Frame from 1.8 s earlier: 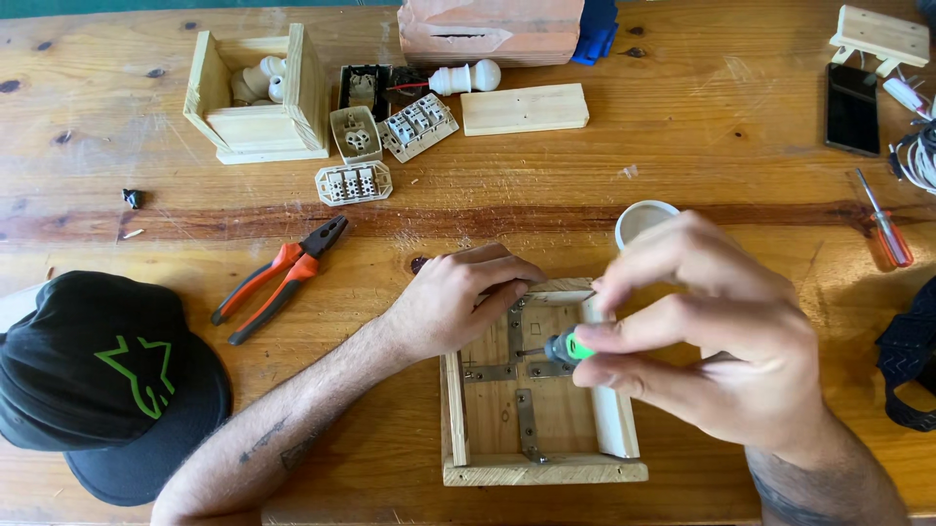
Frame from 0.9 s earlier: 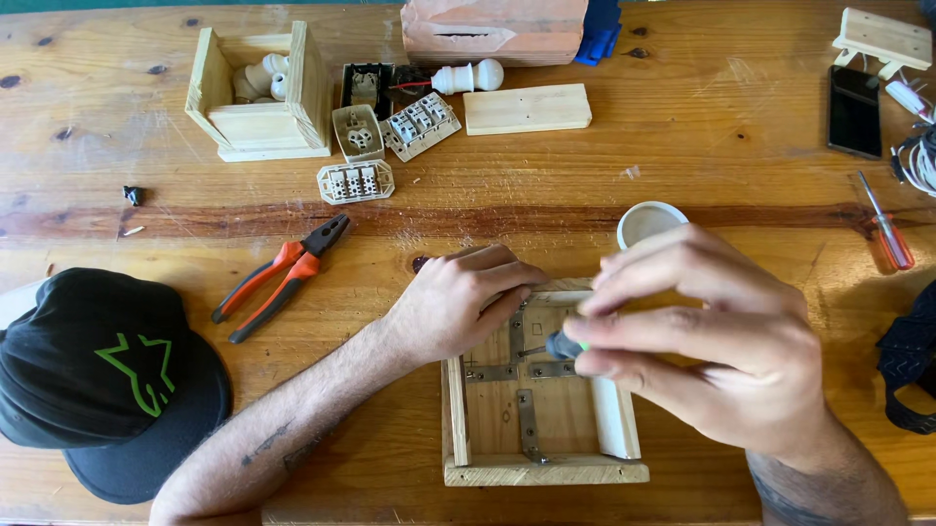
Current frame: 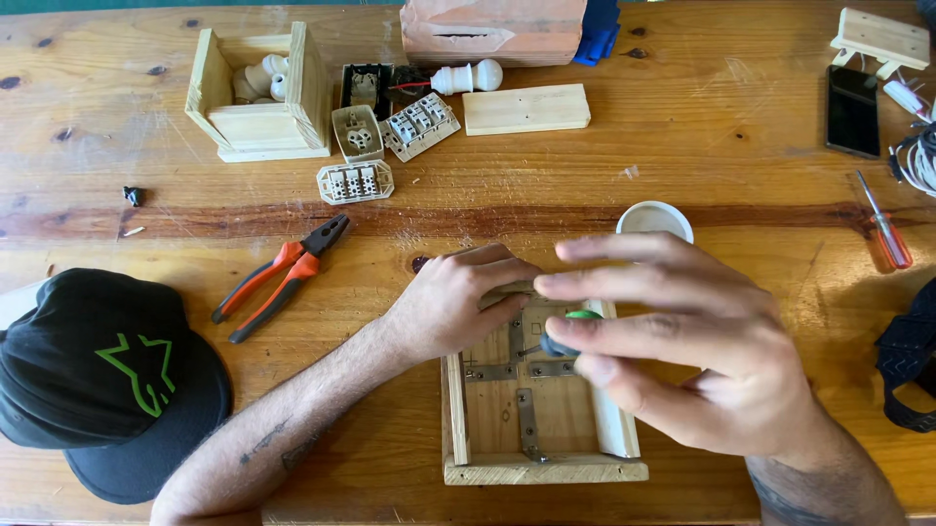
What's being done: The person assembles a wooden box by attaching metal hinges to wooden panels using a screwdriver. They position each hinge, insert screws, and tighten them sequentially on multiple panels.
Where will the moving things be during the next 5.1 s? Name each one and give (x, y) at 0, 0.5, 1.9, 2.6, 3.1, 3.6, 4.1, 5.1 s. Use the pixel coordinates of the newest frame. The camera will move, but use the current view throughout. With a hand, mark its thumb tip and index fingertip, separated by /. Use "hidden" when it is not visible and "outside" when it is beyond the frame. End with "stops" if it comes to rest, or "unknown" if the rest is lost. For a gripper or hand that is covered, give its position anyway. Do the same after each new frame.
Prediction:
green and gray screwdriver: (562, 336) (560, 342) (567, 344) (592, 332) (595, 340) (581, 362) (594, 348) (577, 354)
right hand: (582, 353)/(556, 329) (583, 377)/(564, 343) (600, 359)/(576, 334) (617, 341)/(591, 297) (599, 367)/(552, 303) (568, 410)/(592, 358) (588, 381)/(627, 339) (596, 397)/(577, 351)

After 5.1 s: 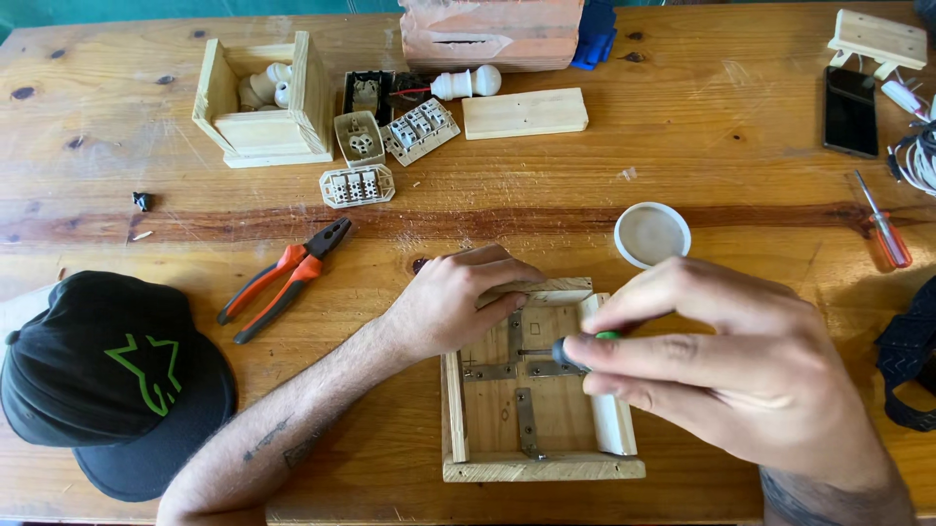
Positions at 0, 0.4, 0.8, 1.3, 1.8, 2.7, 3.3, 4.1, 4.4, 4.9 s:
green and gray screwdriver: (570, 349) (562, 335) (578, 347) (630, 328) (635, 331) (678, 208) (582, 323) (621, 354) (638, 353) (668, 208)
right hand: (589, 391)/(569, 346) (588, 367)/(535, 308) (555, 336)/(561, 343) (535, 335)/(528, 328) (535, 337)/(527, 335) (660, 215)/(661, 201) (544, 330)/(565, 330) (524, 355)/(518, 361) (530, 354)/(515, 345) (664, 223)/(661, 221)

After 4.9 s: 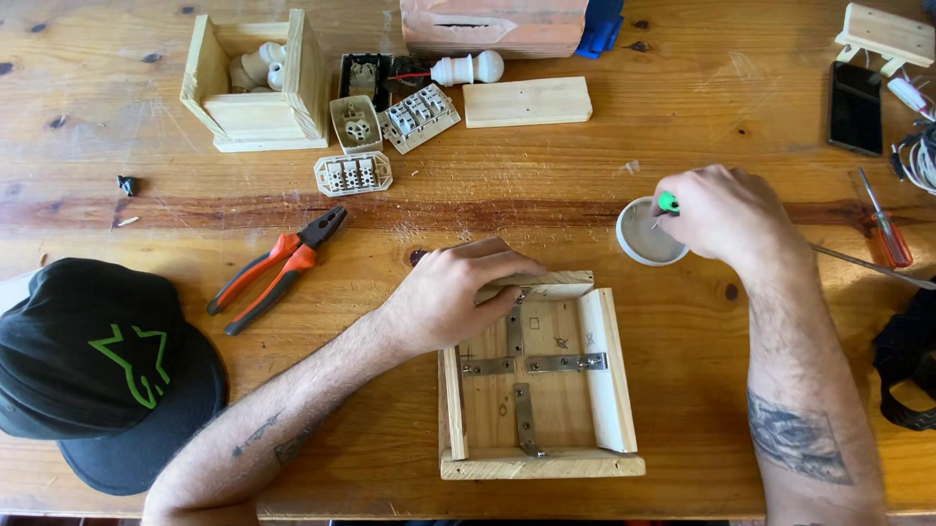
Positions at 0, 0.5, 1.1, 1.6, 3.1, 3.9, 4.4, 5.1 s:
green and gray screwdriver: (673, 205) (592, 262) (625, 195) (590, 205) (618, 188) (596, 110) (627, 95) (630, 104)
small wooden panel with metal bracket: (537, 285) (534, 275) (536, 189) (514, 196) (502, 218) (507, 215) stops
left hand: (511, 287)/(542, 271) (508, 280)/(526, 261) (460, 212)/(483, 176) (501, 229)/(499, 208) (487, 236)/(477, 206) (487, 227)/(478, 213) (492, 228)/(488, 215) (499, 227)/(488, 216)
right hand: (669, 220)/(665, 217) (549, 291)/(546, 249) (580, 202)/(576, 182) (561, 218)/(555, 191) (618, 138)/(604, 211) (590, 57)/(595, 132) (633, 43)/(630, 114) (641, 52)/(634, 123)

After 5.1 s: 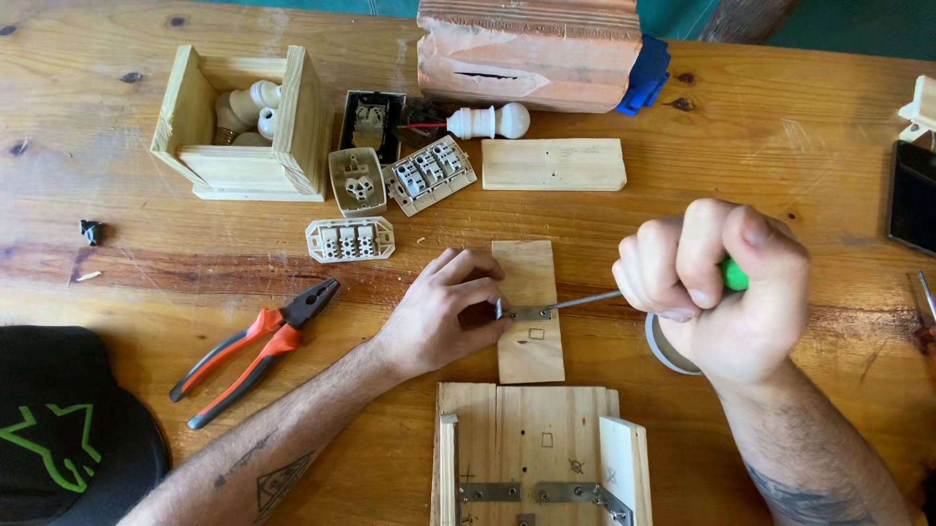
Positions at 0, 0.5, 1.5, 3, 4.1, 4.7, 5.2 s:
green and gray screwdriver: (709, 278) (629, 305) (619, 309) (637, 280) (619, 307) (623, 298) (621, 309)
right hand: (736, 224)/(709, 294) (682, 273)/(634, 285) (662, 317)/(627, 301) (653, 285)/(655, 240) (636, 312)/(634, 288) (660, 297)/(626, 270) (682, 323)/(615, 283)

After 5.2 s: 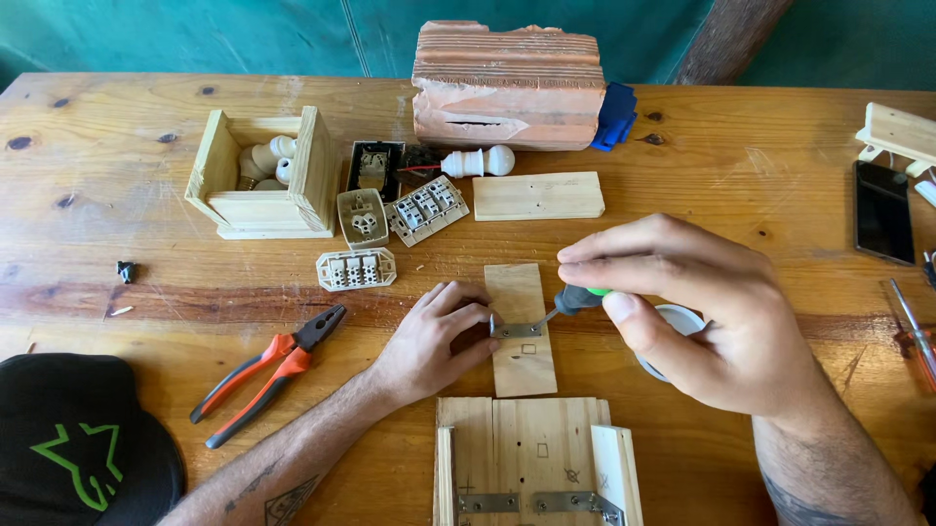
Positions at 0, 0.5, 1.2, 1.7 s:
right hand: (622, 305)/(572, 280) (615, 296)/(568, 279) (597, 297)/(563, 266) (594, 308)/(553, 285)

